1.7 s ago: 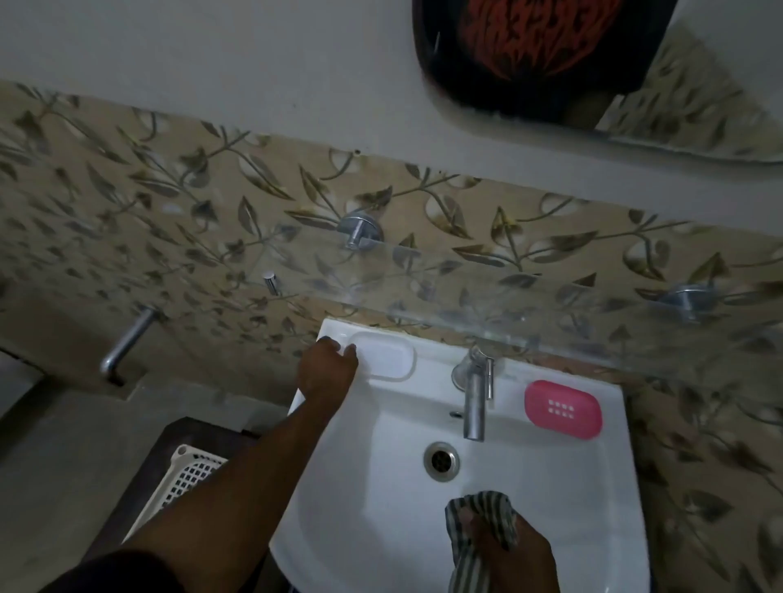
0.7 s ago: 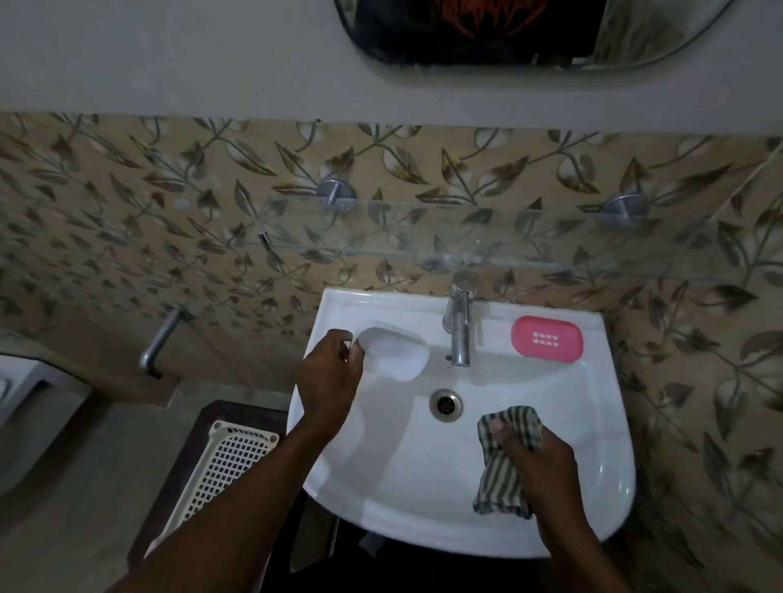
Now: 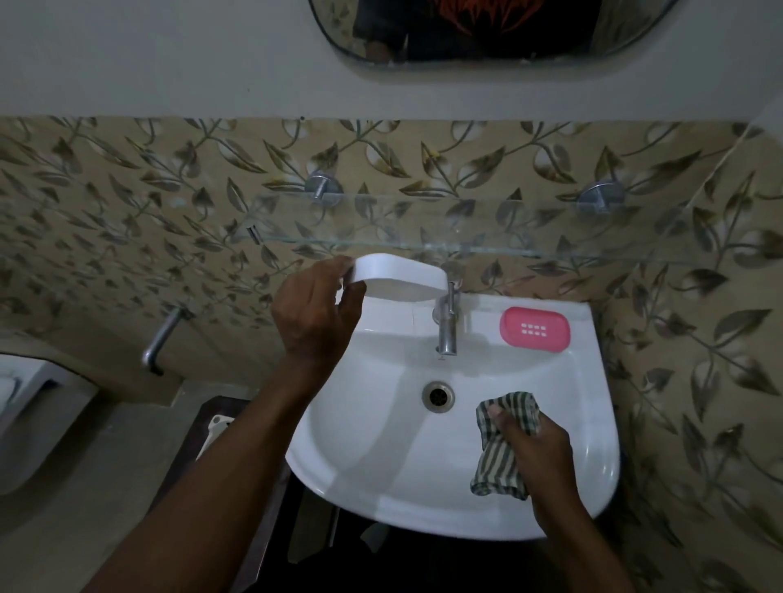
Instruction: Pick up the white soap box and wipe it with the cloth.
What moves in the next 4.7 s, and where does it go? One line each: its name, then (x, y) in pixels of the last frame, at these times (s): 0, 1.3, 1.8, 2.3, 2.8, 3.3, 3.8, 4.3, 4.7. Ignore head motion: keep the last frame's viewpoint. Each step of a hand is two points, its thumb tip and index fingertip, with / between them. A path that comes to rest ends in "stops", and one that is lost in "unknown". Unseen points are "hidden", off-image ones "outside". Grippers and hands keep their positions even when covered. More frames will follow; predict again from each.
white soap box lid with floral label: (396, 276) (381, 348) (358, 340) (379, 374) (377, 384) (384, 368) (380, 368) (390, 354) (386, 354)
green and white checked cloth: (503, 444) (412, 413) (433, 415) (372, 339) (376, 357) (379, 390) (383, 402) (399, 423) (396, 429)
left hand: (354, 270)/(347, 261) (331, 303)/(380, 309) (295, 304)/(368, 304) (354, 322)/(410, 327) (356, 326)/(418, 337) (351, 320)/(415, 330) (352, 316)/(409, 329) (368, 302)/(403, 321) (366, 301)/(400, 317)
right hand: (492, 407)/(497, 419) (399, 348)/(406, 357) (413, 373)/(419, 388) (379, 331)/(378, 327) (350, 361)/(363, 364) (365, 378)/(373, 373) (371, 395)/(374, 402) (383, 393)/(391, 396) (380, 389)/(382, 391)

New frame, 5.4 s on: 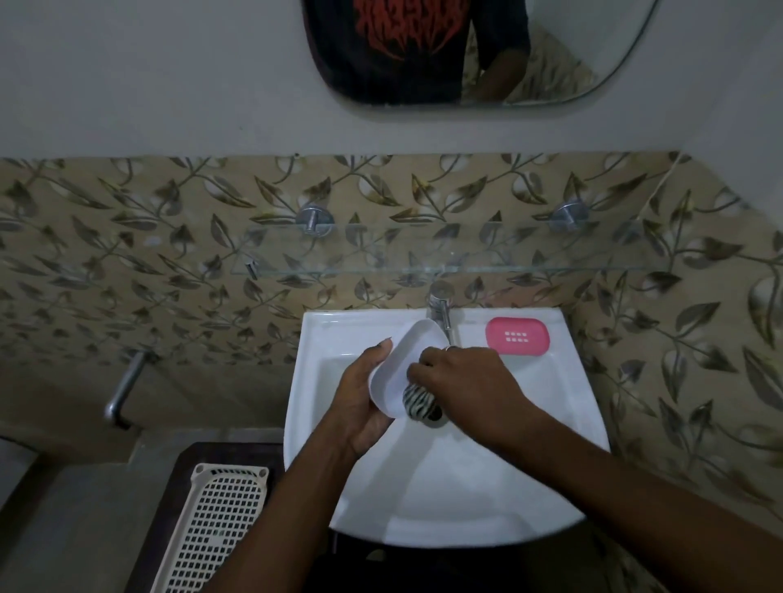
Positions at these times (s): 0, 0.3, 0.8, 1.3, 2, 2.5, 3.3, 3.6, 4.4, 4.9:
white soap box lid with floral label: (405, 368) (408, 366) (418, 341) (406, 359) (426, 366) (422, 368) (425, 355) (436, 377) (427, 365) (406, 337)
green and white checked cloth: (421, 402) (422, 403) (397, 409) (398, 408) (411, 409) (398, 419) (422, 380) (453, 339) (457, 349) (454, 368)
left hand: (392, 344)/(421, 352) (389, 345)/(417, 350) (393, 338)/(429, 353) (390, 349)/(416, 353) (411, 350)/(423, 344) (405, 350)/(415, 344) (396, 339)/(429, 353) (405, 344)/(432, 350) (389, 341)/(430, 345) (373, 327)/(408, 319)
right hand: (445, 402)/(426, 392) (439, 406)/(421, 393) (392, 371)/(390, 382) (390, 414)/(395, 396) (402, 402)/(392, 390) (394, 419)/(387, 393) (419, 382)/(419, 343) (453, 342)/(446, 312) (456, 353)/(448, 327) (454, 363)/(446, 329)

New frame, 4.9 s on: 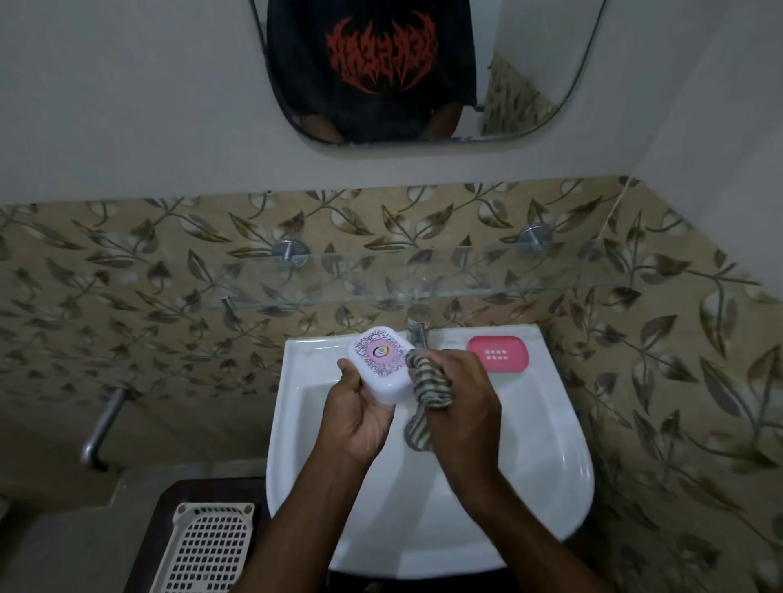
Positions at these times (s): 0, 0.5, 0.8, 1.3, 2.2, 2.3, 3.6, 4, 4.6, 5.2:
white soap box lid with floral label: (382, 363) (383, 368) (379, 359) (394, 377) (399, 369) (407, 367) (400, 347) (404, 347) (361, 373) (286, 428)
green and white checked cloth: (427, 394) (424, 397) (434, 389) (437, 371) (439, 382) (459, 378) (431, 411) (454, 393) (437, 404) (359, 358)
left hand: (348, 355)/(384, 346) (377, 353)/(392, 347) (390, 356)/(395, 338) (394, 366)/(421, 349) (424, 378)/(392, 377) (427, 381)/(391, 380) (365, 326)/(393, 325) (372, 330)/(392, 317) (324, 363)/(343, 346) (254, 426)/(273, 413)
right hand: (427, 388)/(417, 355) (412, 376)/(421, 359) (423, 361)/(427, 344) (407, 351)/(415, 333) (418, 359)/(418, 347) (441, 328)/(447, 333) (421, 404)/(404, 367) (455, 352)/(465, 340) (430, 368)/(432, 375) (351, 356)/(358, 345)

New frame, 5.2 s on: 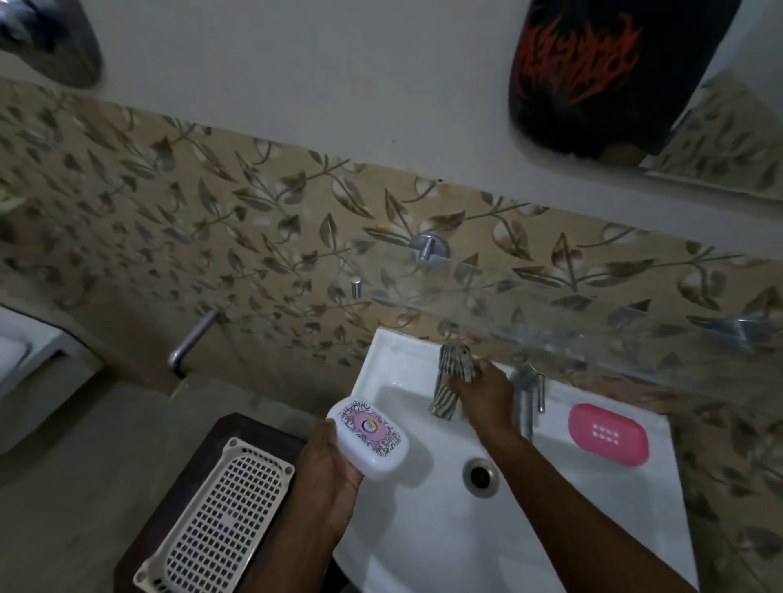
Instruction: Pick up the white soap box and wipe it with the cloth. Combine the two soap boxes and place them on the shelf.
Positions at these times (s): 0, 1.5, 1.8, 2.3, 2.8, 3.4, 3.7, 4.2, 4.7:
white soap box lid with floral label: (367, 435) (552, 482) (659, 483) (651, 441) (666, 485) (588, 465) (550, 438) (533, 428) (529, 429)
pink soap box base: (608, 434) (608, 434) (608, 434) (607, 431) (637, 466) (534, 453) (511, 443) stops
green and white checked cloth: (450, 378) (428, 365) stops
left hand: (338, 422)/(356, 411) (546, 455)/(551, 465) (605, 451)/(612, 451) (601, 456)/(587, 428) (637, 492)/(638, 431) (548, 429)/(522, 390) (523, 420)/(503, 381) (526, 413)/(503, 369) (532, 418)/(509, 370)
right hand: (449, 378)/(458, 369) (554, 513)/(567, 476) (658, 490)/(674, 487) (656, 436)/(651, 436) (668, 483)/(667, 482) (615, 500)/(599, 442) (568, 479)/(562, 402) (556, 464)/(551, 405) (551, 459)/(544, 401)

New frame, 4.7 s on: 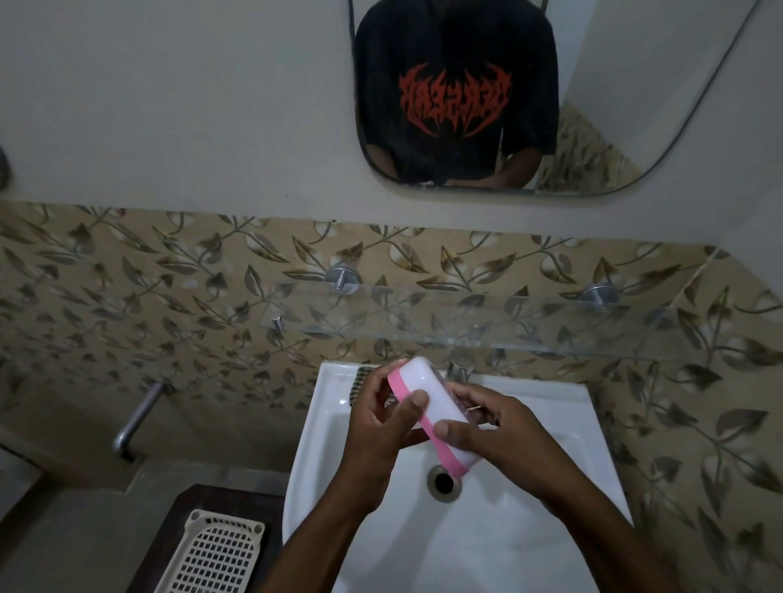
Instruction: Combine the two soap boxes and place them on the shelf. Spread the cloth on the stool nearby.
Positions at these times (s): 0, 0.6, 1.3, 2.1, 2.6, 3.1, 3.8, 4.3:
white soap box lid with floral label: (438, 411) (463, 361) (484, 290) (481, 299) (482, 301) (482, 301) (482, 301) hidden
pink soap box base: (426, 423) (445, 392) (479, 320) (474, 328) (476, 330) (476, 330) (476, 330) hidden
green and white checked cloth: (360, 381) (360, 381) (360, 381) (360, 381) (360, 381) (387, 383) (325, 438) (237, 512)
left hand: (425, 395)/(412, 364) (436, 365)/(417, 335) (470, 316)/(456, 268) (433, 314)/(415, 299) (368, 404)/(365, 403) (385, 411)/(391, 393) (306, 449)/(305, 437) (192, 528)/(205, 510)
right hand: (440, 424)/(437, 381) (465, 424)/(492, 338) (503, 333)/(514, 275) (505, 316)/(538, 268) (408, 396)/(405, 392) (401, 379)/(400, 397) (317, 410)/(310, 417) (216, 480)/(214, 493)

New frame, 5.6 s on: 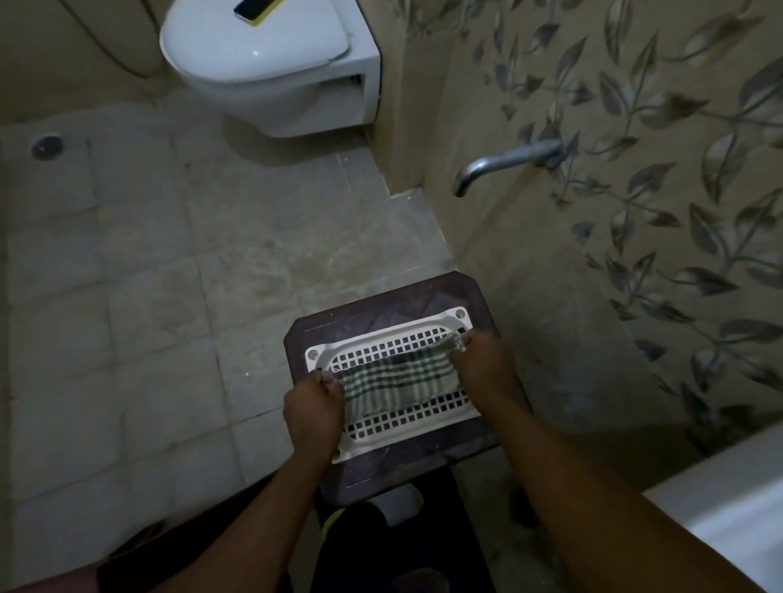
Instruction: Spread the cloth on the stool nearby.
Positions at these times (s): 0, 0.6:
left hand: (337, 381)/(335, 380) (334, 441)/(347, 418)
right hand: (450, 352)/(456, 352) (462, 354)/(465, 337)

